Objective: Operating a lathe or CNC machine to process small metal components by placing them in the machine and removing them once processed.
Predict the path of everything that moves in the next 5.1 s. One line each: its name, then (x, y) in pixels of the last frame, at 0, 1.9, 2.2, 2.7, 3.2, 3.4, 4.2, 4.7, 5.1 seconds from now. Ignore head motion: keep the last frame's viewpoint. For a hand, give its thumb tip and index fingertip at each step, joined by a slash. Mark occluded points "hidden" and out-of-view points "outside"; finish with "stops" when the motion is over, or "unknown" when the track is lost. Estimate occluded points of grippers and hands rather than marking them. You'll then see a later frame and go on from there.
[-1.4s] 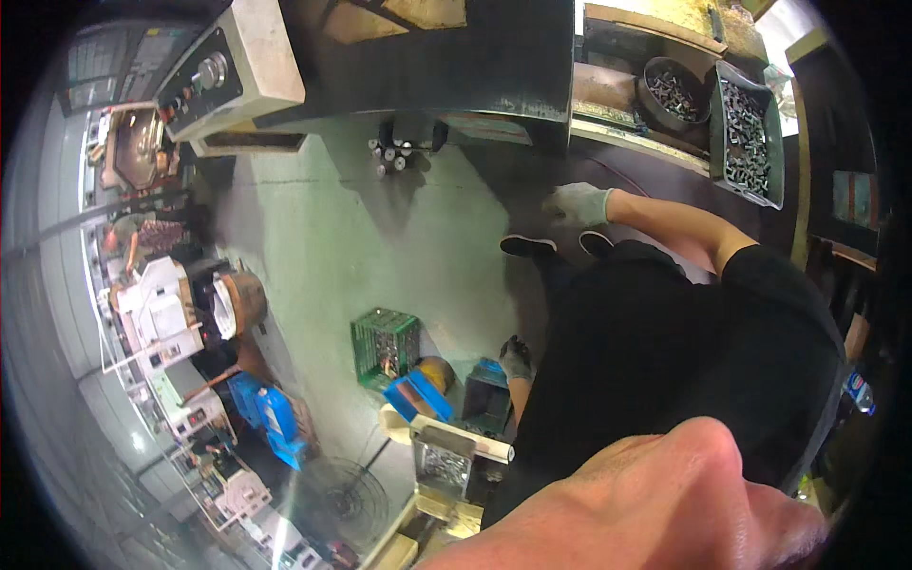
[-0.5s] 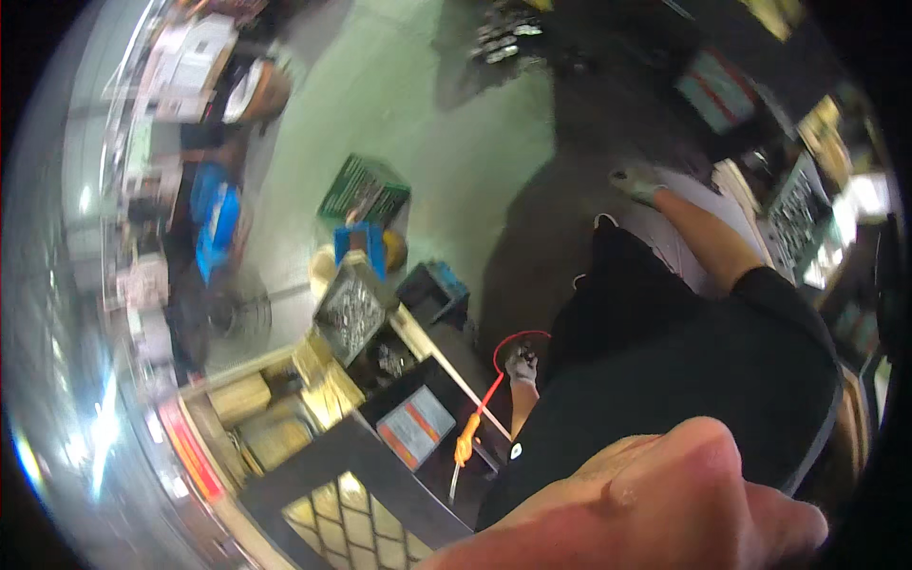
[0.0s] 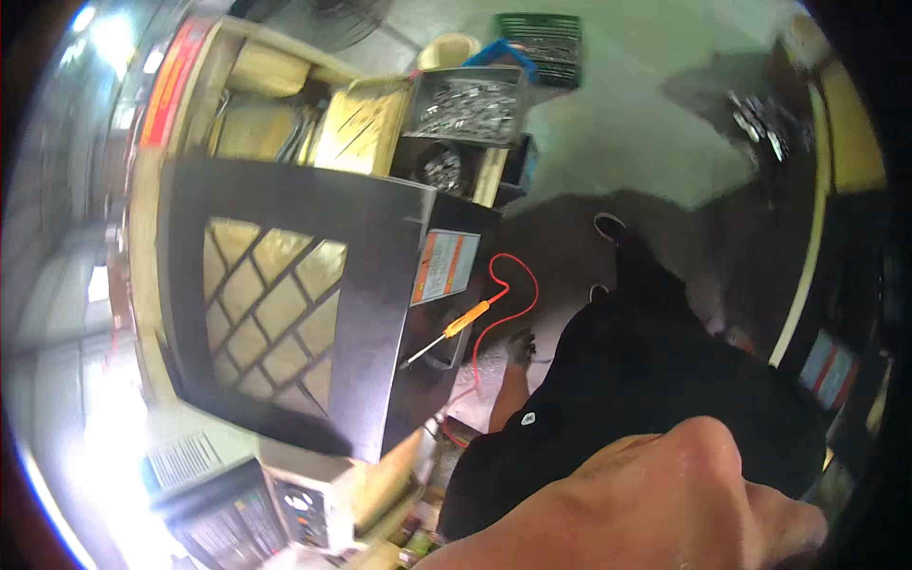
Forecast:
black sliding lathe door with grid window: (314, 299) (314, 299) (314, 299) (317, 327) (322, 316) (321, 388) (284, 430) (268, 404) (270, 413)
left hand: (526, 331)/(528, 328) (534, 435)/(544, 425) (549, 438)/(547, 429) (578, 429)/(577, 421) (512, 467)/(506, 463) (491, 492)/(487, 484) (389, 458)/(376, 448) (372, 439)/(366, 440) (366, 449)/(362, 451)
right hand: (704, 338)/(700, 329) (424, 118)/(405, 92) (393, 151)/(394, 143) (403, 116)/(400, 108) (423, 124)/(422, 104) (405, 213)/(386, 185) (391, 371)/(352, 345) (312, 310)/(310, 310) (284, 287)/(282, 282)

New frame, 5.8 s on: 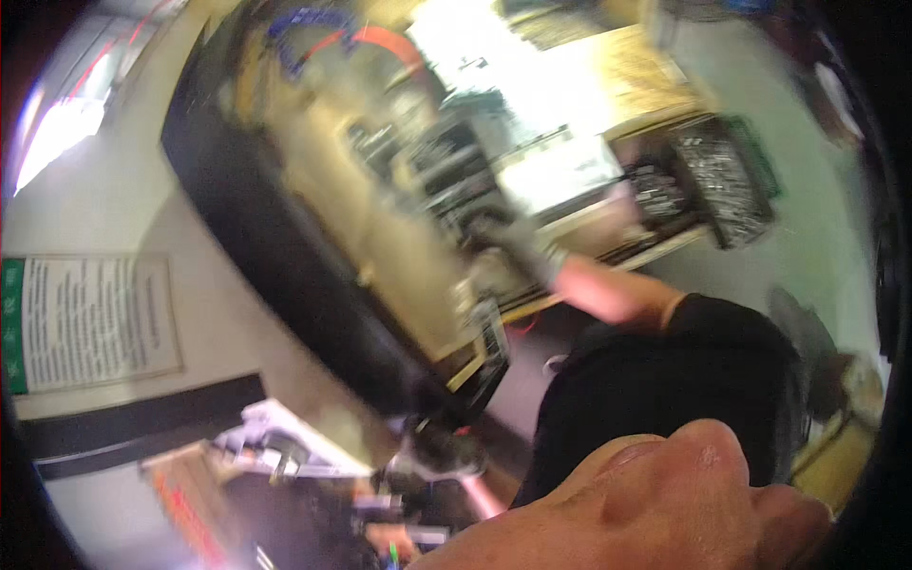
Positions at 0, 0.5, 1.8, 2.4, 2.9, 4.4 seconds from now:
black sliding lathe door with grid window: (306, 278) (332, 284) (300, 282) (320, 328) (320, 328) (383, 362)
small square metal block: hidden (416, 393) hidden hidden (258, 423) hidden
small metal workpiece: (406, 236) (430, 453) hidden hidden hidden hidden
left hand: (440, 425)/(412, 424) (441, 399)/(409, 388) (412, 426)/(403, 424) (428, 451)/(425, 446) (268, 480)/(250, 474) (326, 473)/(318, 458)
right hand: (473, 226)/(467, 214) (466, 421)/(448, 409) (398, 128)/(404, 126) (396, 130)/(402, 116) (443, 161)/(450, 144) (471, 336)/(462, 338)

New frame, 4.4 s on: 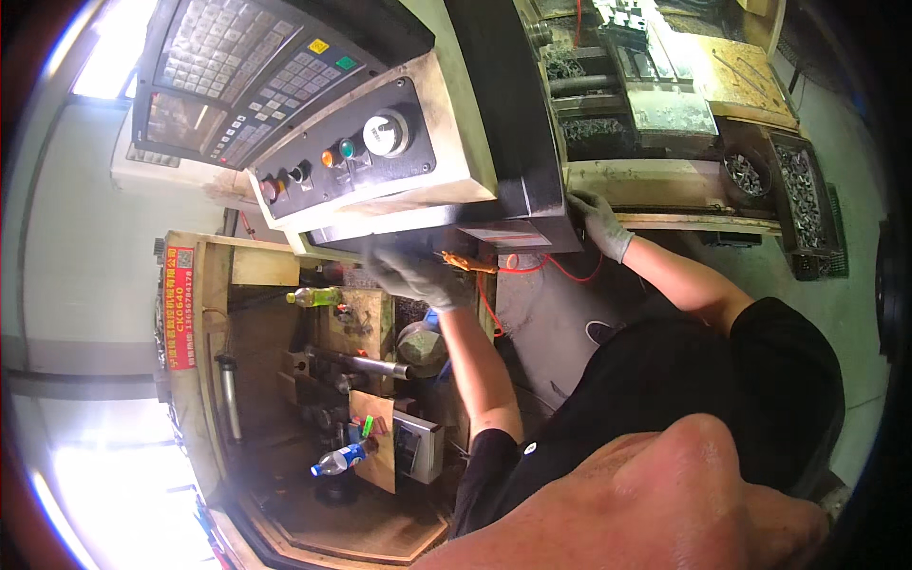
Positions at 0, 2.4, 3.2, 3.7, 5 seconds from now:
black sliding lathe door with grid window: (516, 128) (651, 162) (651, 162) hidden hidden
small square metal block: hidden (734, 499) (686, 486) hidden hidden
left hand: (384, 243)/(380, 232) (719, 515)/(718, 501) (685, 481)/(689, 469) (779, 423)/(778, 426) (756, 515)/(750, 514)
right hand: (568, 197)/(558, 200) (742, 180)/(719, 169) (687, 315)/(686, 317) (593, 425)/(588, 412) outside

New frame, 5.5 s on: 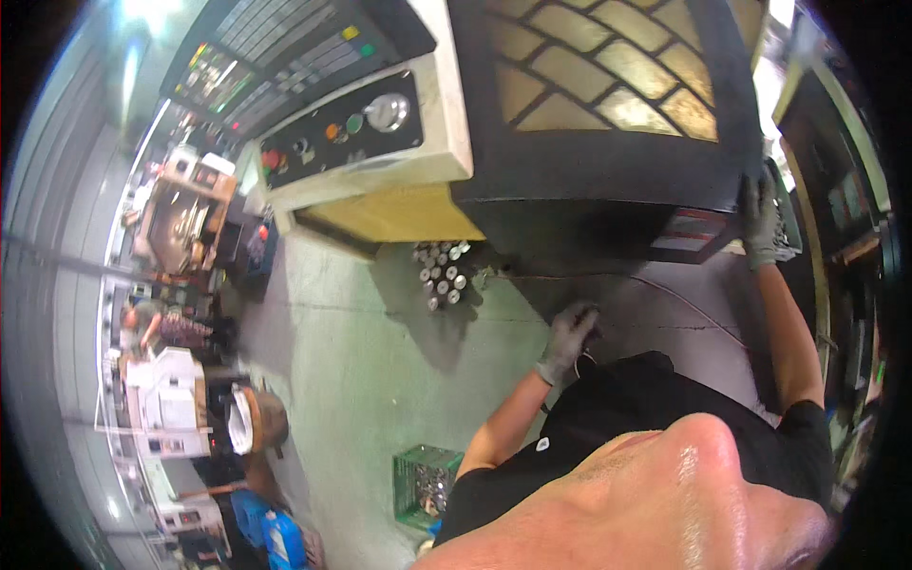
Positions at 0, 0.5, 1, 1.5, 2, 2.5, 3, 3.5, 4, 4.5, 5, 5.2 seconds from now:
black sliding lathe door with grid window: (606, 121) (555, 123) (499, 92) (431, 93) (434, 91) (471, 70) (478, 67) (473, 61) (468, 63) (469, 65) (492, 75) (492, 75)
small square metal block: hidden (601, 234) hidden hidden hidden hidden (535, 159) hidden hidden hidden hidden hidden
small metal workpiece: hidden hidden hidden (530, 68) (535, 70) (574, 134) (547, 137) hidden hidden hidden hidden hidden
left hand: (592, 315)/(597, 309) (602, 239)/(608, 226) (574, 174)/(576, 159) (498, 189)/(484, 182) (491, 195)/(478, 186) (523, 170)/(511, 150) (537, 183)/(523, 146) (532, 182)/(526, 164) (528, 191)/(522, 175) (513, 184)/(511, 173) (487, 183)/(486, 173) (348, 163)/(331, 152)
right hand: (743, 181)/(755, 164) (681, 178)/(698, 154) (605, 184)/(595, 153) (537, 69)/(536, 72) (545, 65)/(543, 69) (583, 138)/(575, 132) (550, 150)/(546, 126) (550, 69)/(551, 74) (530, 65)/(532, 68) stops

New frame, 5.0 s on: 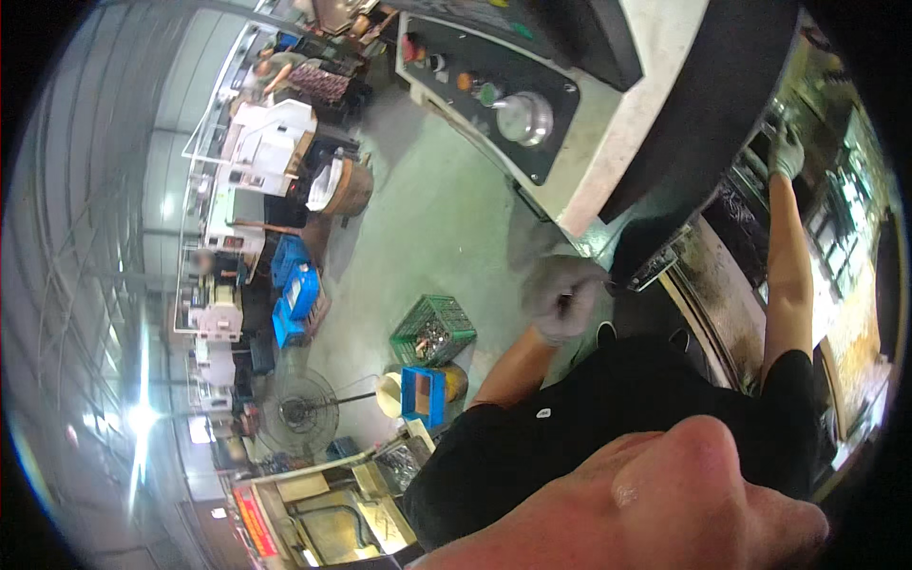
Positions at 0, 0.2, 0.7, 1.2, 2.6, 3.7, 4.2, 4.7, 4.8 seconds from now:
small square metal block: hidden hidden (463, 103) (474, 102) hidden (581, 526) hidden hidden hidden
left hand: (580, 269)/(587, 259) (455, 148)/(444, 120) (450, 105)/(453, 89) (462, 124)/(462, 107) (540, 394)/(541, 392) (575, 526)/(576, 521) (574, 527)/(571, 523) (594, 536)/(597, 533) (605, 535)/(608, 533)
right hand: (775, 116)/(782, 119) (769, 111)/(775, 114) (765, 107)/(771, 112) (745, 188)/(738, 185) (717, 405)/(717, 407) (671, 383)/(667, 372) (590, 320)/(591, 313) (398, 502)/(394, 493) (390, 536)/(383, 526)

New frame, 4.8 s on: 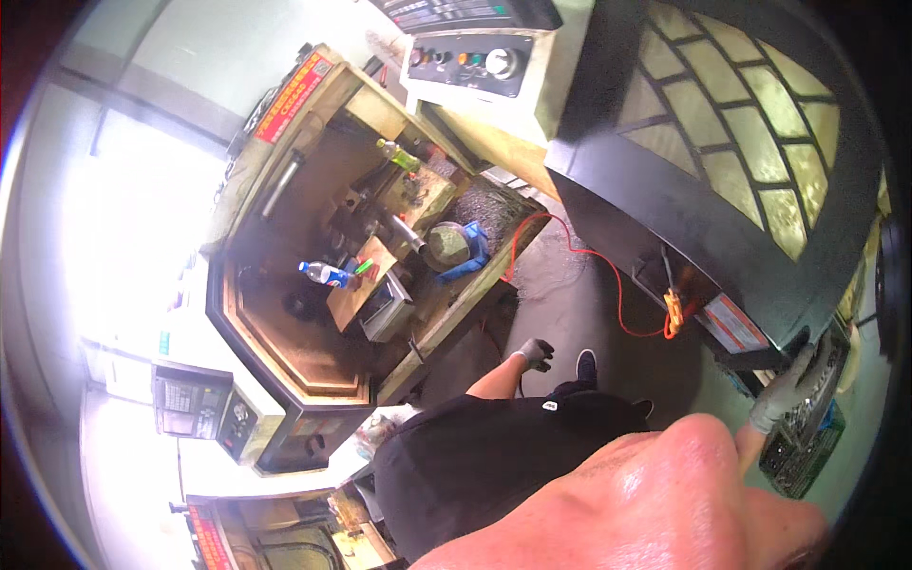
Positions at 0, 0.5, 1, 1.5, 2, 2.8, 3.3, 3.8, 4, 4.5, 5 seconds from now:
black sliding lathe door with grid window: (712, 185) (699, 191) (726, 189) (735, 186) (731, 188) (712, 172) (664, 131) (636, 96) (615, 86) (562, 90) (580, 87)
small square metal block: hidden hidden hidden hidden hidden hidden (553, 258) (581, 204) (596, 177) (578, 170) (561, 165)
small metal workpiece: hidden hidden hidden hidden hidden hidden hidden hidden hidden (697, 99) (704, 145)
left hand: (554, 363)/(556, 356) (511, 364)/(517, 360) (526, 351)/(529, 343) (525, 368)/(520, 362) (531, 345)/(535, 346) (549, 280)/(558, 282) (550, 266)/(560, 248) (582, 211)/(587, 184) (592, 184)/(589, 159) (553, 166)/(544, 148) (565, 167)/(550, 150)
right hand: (810, 351)/(823, 344) (816, 342)/(822, 336) (823, 363)/(829, 356) (828, 366)/(833, 359) (826, 371)/(833, 362) (793, 340)/(798, 330) (709, 266)/(731, 254) (641, 219)/(655, 197) (674, 183)/(673, 174) (696, 94)/(701, 95) (709, 141)/(705, 138)

